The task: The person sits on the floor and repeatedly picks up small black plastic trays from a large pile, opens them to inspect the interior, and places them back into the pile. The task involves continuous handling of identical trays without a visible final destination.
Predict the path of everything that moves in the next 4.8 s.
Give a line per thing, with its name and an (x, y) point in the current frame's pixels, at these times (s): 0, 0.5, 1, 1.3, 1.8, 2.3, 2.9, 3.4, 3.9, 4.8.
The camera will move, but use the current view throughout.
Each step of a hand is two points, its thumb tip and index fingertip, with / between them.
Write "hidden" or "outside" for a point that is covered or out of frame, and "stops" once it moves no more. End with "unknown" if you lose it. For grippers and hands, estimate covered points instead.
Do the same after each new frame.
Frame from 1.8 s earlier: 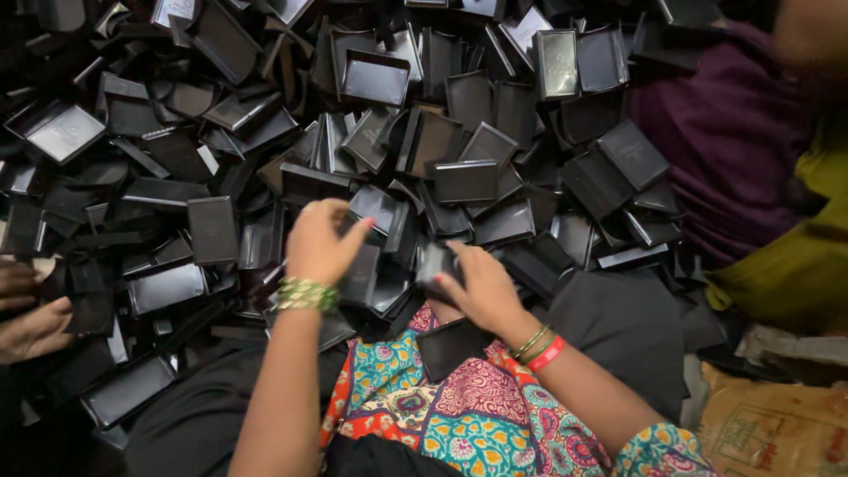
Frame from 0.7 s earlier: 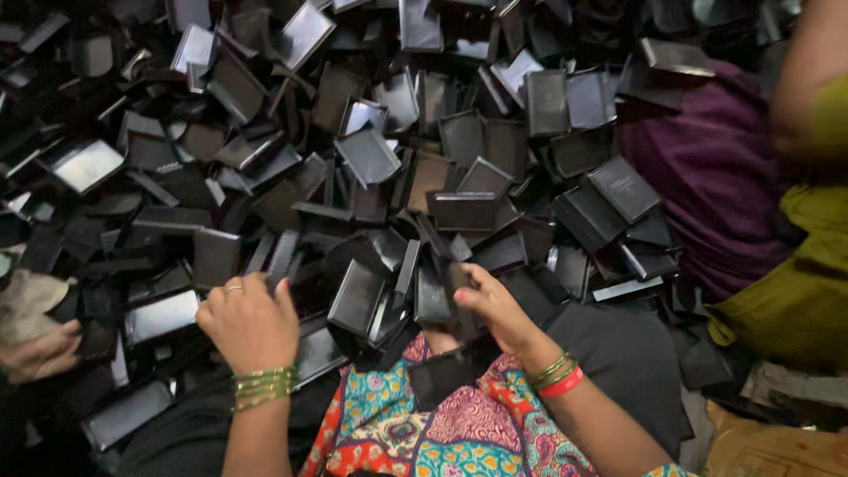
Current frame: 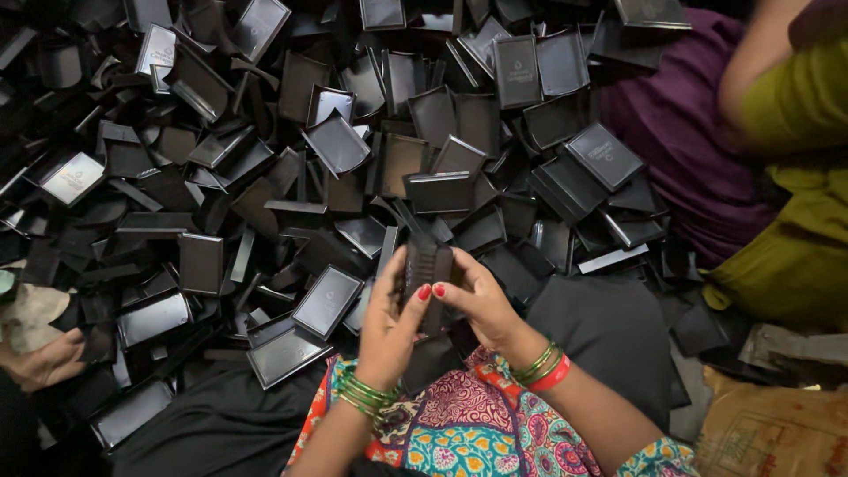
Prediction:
black plastic tray: (440, 281) (441, 275) (476, 283) hidden hidden hidden hidden hidden hidden hidden
black ribbed plastic tray: (420, 281) (428, 275) (465, 285) hidden hidden hidden hidden hidden hidden hidden
black plastic tray: hidden hidden hidden (407, 285) (399, 268) (377, 279) (384, 280) (375, 289) hidden hidden
black ribbed plastic tray: hidden hidden hidden hidden (291, 287) (370, 279) (371, 285) (359, 283) hidden hidden
black ribbed plastic tray: hidden hidden hidden hidden hidden hidden hidden hidden (364, 306) (320, 292)
left hand: (425, 291)/(403, 248) (431, 295)/(423, 261) (422, 308)/(410, 293) (315, 258)/(293, 260) (304, 295)/(266, 282) (392, 304)/(388, 272) (394, 317)/(386, 275) (368, 303)/(371, 288) (351, 290)/(340, 271) (300, 289)/(298, 263)
right hand: (436, 289)/(428, 259) (435, 288)/(433, 254) (488, 260)/(481, 256) (497, 237)/(484, 220) (407, 266)/(413, 232) (396, 291)/(396, 272) (398, 295)/(388, 249) (387, 319)/(385, 261) (582, 236)/(545, 261) (421, 312)/(410, 251)

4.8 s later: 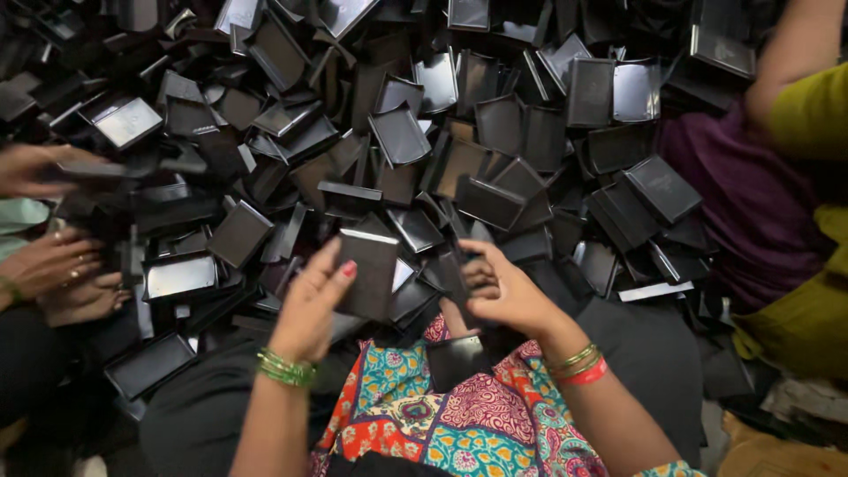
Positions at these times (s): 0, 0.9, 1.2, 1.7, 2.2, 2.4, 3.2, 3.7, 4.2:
black plastic tray: (454, 281) (429, 290) (427, 282) (460, 291) hidden hidden hidden hidden hidden
black ribbed plastic tray: (366, 274) (410, 290) (413, 279) (451, 295) hidden hidden hidden hidden hidden
glossy black plastic tray: hidden hidden hidden hidden (342, 311) (317, 291) (403, 391) (402, 361) (412, 318)
left hand: (350, 268)/(347, 242) (414, 282)/(402, 245) (422, 286)/(404, 241) (434, 302)/(441, 289) (355, 336)/(331, 287) (333, 318)/(295, 289) (426, 403)/(388, 362) (419, 398)/(393, 346) (404, 353)/(398, 293)
right hand: (466, 309)/(459, 248) (436, 326)/(439, 248) (433, 336)/(434, 251) (466, 278)/(468, 269) (596, 246)/(578, 223) (443, 255)/(459, 202) (465, 290)/(471, 238) (471, 290)/(484, 240) (450, 299)/(461, 254)

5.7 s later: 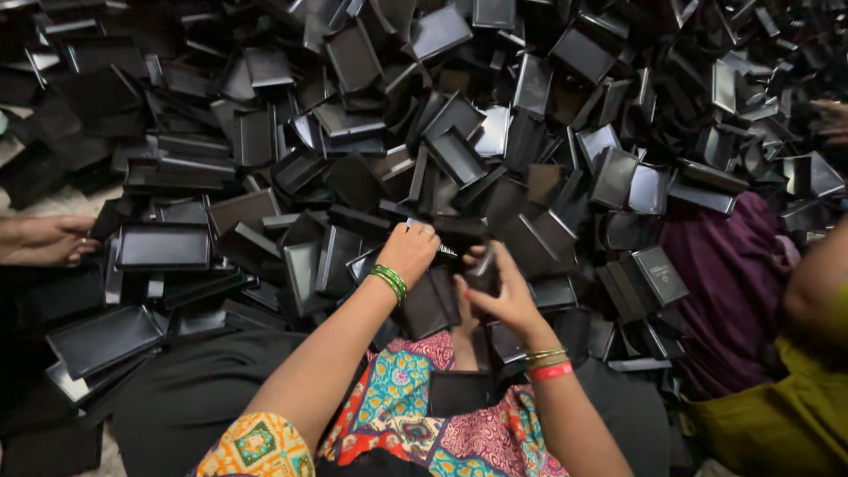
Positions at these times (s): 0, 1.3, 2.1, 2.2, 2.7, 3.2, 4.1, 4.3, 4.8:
black plastic tray: (482, 272) (442, 313) (432, 308) (438, 303) (453, 323) hidden hidden hidden hidden
black ribbed plastic tray: hidden (427, 306) (420, 307) (426, 302) (445, 326) hidden hidden hidden hidden
black plastic tray: hidden hidden hidden hidden hidden (512, 344) (509, 322) (472, 371) (429, 387)
left hand: (428, 247)/(430, 242) (412, 291)/(431, 297) (421, 295)/(421, 261) (423, 298)/(428, 265) (445, 318)/(438, 309) (393, 314)/(377, 279) (308, 249)/(266, 237) (311, 257)/(273, 235) (388, 336)/(383, 280)
right hand: (466, 298)/(476, 249) (427, 345)/(442, 285) (426, 306)/(441, 264) (428, 309)/(447, 265) (465, 295)/(469, 304) (778, 405)/(751, 381) (502, 326)/(504, 300) (479, 386)/(472, 347) (434, 403)/(434, 373)

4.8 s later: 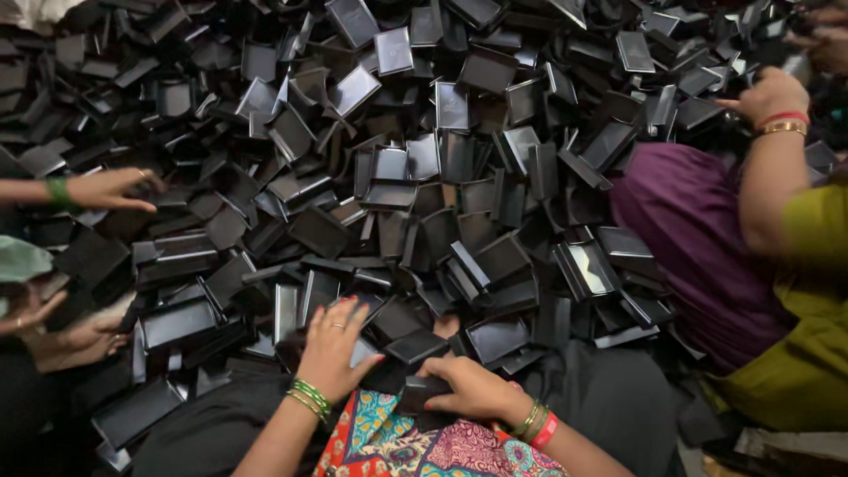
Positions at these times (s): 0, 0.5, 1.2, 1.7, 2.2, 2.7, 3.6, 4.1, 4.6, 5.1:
black plastic tray: (424, 394) (422, 391) hidden hidden (417, 388) (454, 332) (401, 306) (400, 303) (392, 299) (410, 297)
black ribbed plastic tray: hidden hidden hidden hidden (323, 224) (348, 287) (381, 305) (390, 307) (383, 298) (395, 293)
left hand: (376, 353)/(358, 303) (342, 200)/(347, 189) (350, 185)/(327, 170) (331, 179)/(324, 178) (310, 244)/(316, 207) (303, 282)/(305, 249) (349, 285)/(395, 273) (361, 290)/(410, 288) (364, 297)/(398, 289) (399, 304)/(396, 286)
right hand: (429, 407)/(425, 379) (426, 402)/(421, 376) (425, 408)/(415, 408) (433, 397)/(422, 397) (428, 399)/(419, 373) (454, 324)/(442, 312) (387, 301)/(398, 258) (385, 317)/(390, 261) (381, 314)/(388, 264) (398, 316)/(407, 264)

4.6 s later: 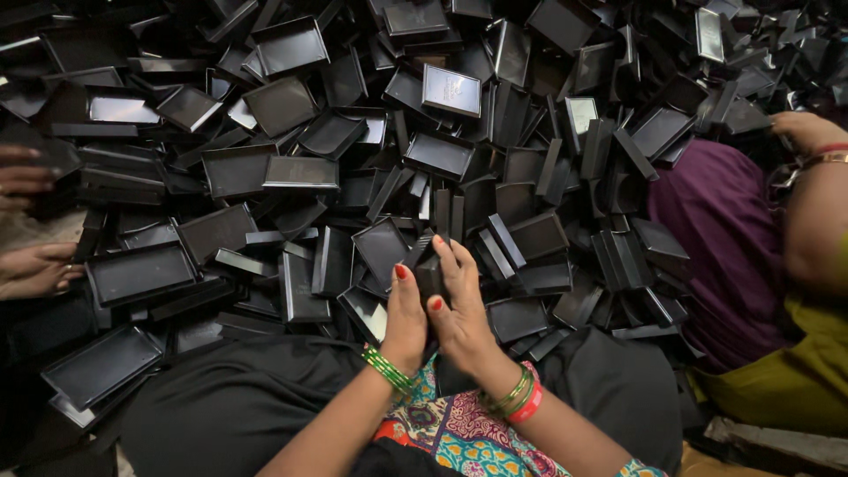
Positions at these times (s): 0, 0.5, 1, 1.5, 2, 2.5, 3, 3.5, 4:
black plastic tray: (432, 276) (452, 276) (473, 291) hidden hidden hidden hidden hidden hidden
black ribbed plastic tray: (423, 273) (436, 270) (465, 294) hidden hidden hidden hidden hidden hidden
black ribbed plastic tray: hidden hidden hidden hidden (352, 197) (487, 398) (396, 263) (403, 264) (404, 255)
black plastic tray: hidden hidden hidden hidden (461, 269) (472, 262) (464, 250) (425, 258) (418, 258)
left hand: (400, 269)/(429, 262) (439, 281)/(433, 260) (470, 302)/(460, 281) (383, 227)/(377, 210) (359, 222)/(348, 205) (488, 433)/(466, 384) (391, 245)/(414, 251) (402, 251)/(412, 233) (409, 258)/(410, 225)
right hand: (428, 294)/(440, 239) (440, 296)/(456, 241) (488, 264)/(476, 274) (779, 308)/(737, 305) (459, 233)/(472, 218) (480, 236)/(487, 231) (495, 243)/(468, 233) (426, 263)/(438, 224) (421, 274)/(430, 226)

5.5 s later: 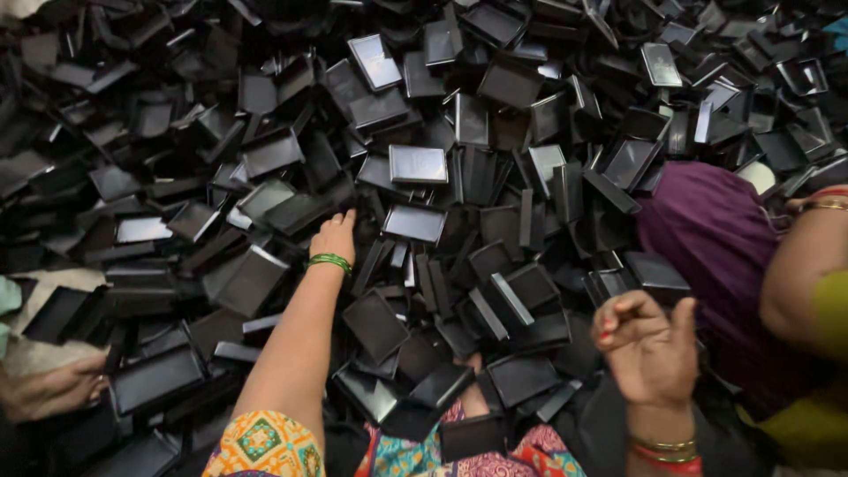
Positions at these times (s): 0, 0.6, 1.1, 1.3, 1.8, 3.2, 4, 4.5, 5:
black ribbed plastic tray: hidden (345, 224) (358, 309) (363, 326) (364, 338) (396, 357) (391, 349) (436, 340) hidden
black plastic tray: hidden hidden hidden (456, 338) (405, 365) (429, 350) (411, 355) (447, 336) hidden
left hand: (345, 236)/(349, 211) (360, 242)/(334, 224) (382, 340)/(358, 297) (392, 350)/(366, 320) (363, 315)/(378, 319) (382, 326)/(400, 325) (393, 342)/(405, 339) (435, 354)/(431, 349) (446, 373)/(434, 353)
right hand: (701, 299)/(626, 310) (566, 294)/(533, 304) (521, 306)/(506, 310) (467, 324)/(468, 311) (400, 328)/(387, 313) (423, 341)/(424, 305) (405, 360)/(412, 311) (444, 322)/(452, 306) (679, 327)/(659, 317)

